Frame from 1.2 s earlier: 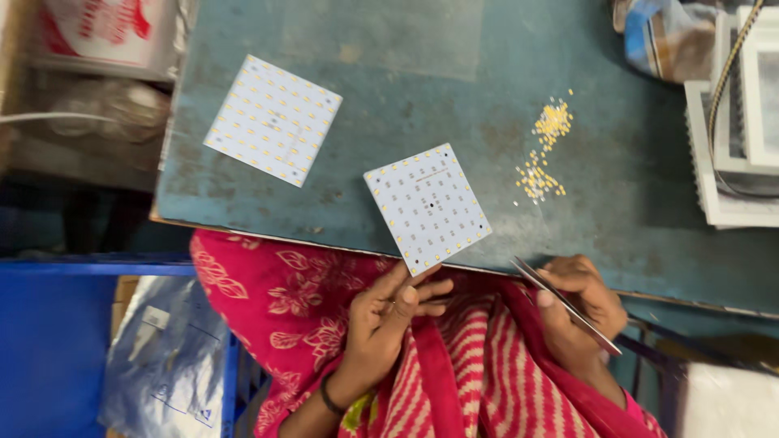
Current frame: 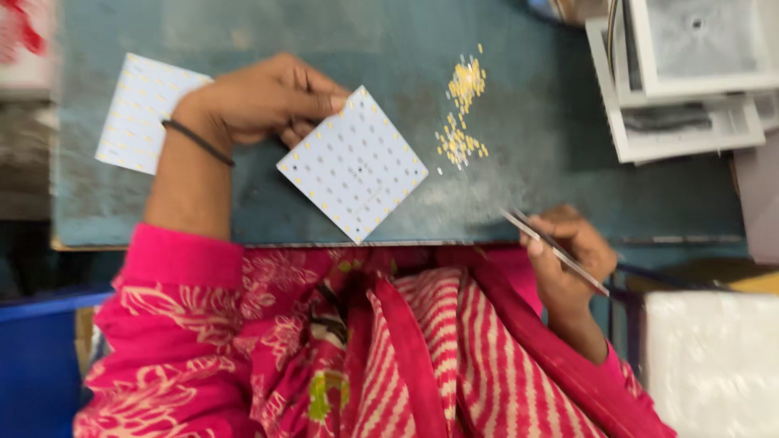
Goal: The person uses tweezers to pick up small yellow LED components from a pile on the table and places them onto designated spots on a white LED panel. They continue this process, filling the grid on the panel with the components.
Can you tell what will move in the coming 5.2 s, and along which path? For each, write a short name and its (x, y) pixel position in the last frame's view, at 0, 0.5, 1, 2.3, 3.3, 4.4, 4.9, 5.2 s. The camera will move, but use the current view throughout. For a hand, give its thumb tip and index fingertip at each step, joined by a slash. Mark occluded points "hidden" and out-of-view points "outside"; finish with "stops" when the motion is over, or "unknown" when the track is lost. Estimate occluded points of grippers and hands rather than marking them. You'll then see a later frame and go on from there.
partly filled white LED panel: (353, 165) (373, 165) stops
metal tweezers: (556, 252) (579, 224) (573, 216) outside (694, 278) (590, 214) (637, 210) (540, 189)
crumpled beige and blue cloth: (562, 10) hidden hidden outside (716, 179) hidden outside outside
left hand: (350, 103)/(370, 117) (383, 97)/(361, 125) unknown
right hand: (531, 233)/(537, 226) (560, 209)/(560, 202) (550, 202)/(549, 195) (745, 230)/(748, 193) (704, 237)/(698, 207) (566, 199)/(565, 192) (627, 197)/(609, 206) (553, 187)/(543, 203)

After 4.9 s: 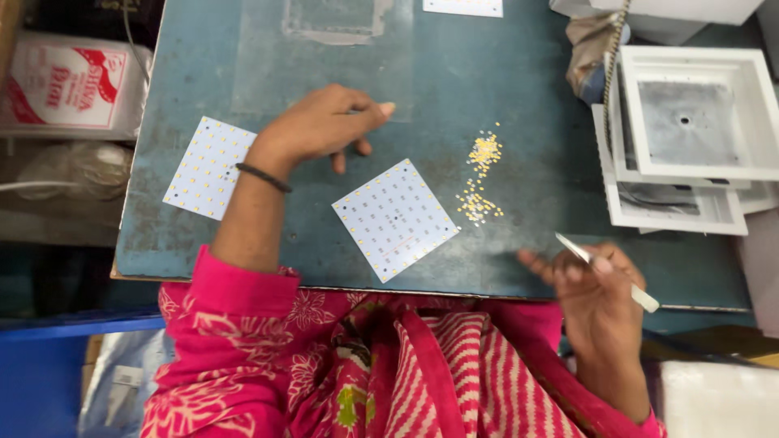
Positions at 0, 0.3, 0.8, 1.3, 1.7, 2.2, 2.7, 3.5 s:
partly filled white LED panel: (396, 220) (396, 224) (379, 198) (384, 195) (389, 222) (384, 238) stops
metal tweezers: (606, 273) (524, 250) (527, 183) (536, 86) (498, 176) (485, 196) (506, 213) (490, 295)
pile of small yellow LED components: (481, 175) (481, 175) (481, 175) (481, 175) (468, 198) (445, 181) (450, 187) (445, 205)
left hand: (398, 102)/(384, 125) (386, 117)/(381, 138) (348, 113)/(341, 127) (399, 72)/(395, 101) (431, 116)/(419, 144) (436, 132)/(425, 160) (436, 136)/(425, 163) (435, 149)/(428, 173)
right hand: (597, 261)/(583, 267) (536, 249)/(527, 262) (535, 173)/(522, 189) (528, 64)/(509, 76) (493, 164)/(482, 172) (485, 191)/(472, 197) (513, 198)/(496, 196) (470, 294)/(476, 281)

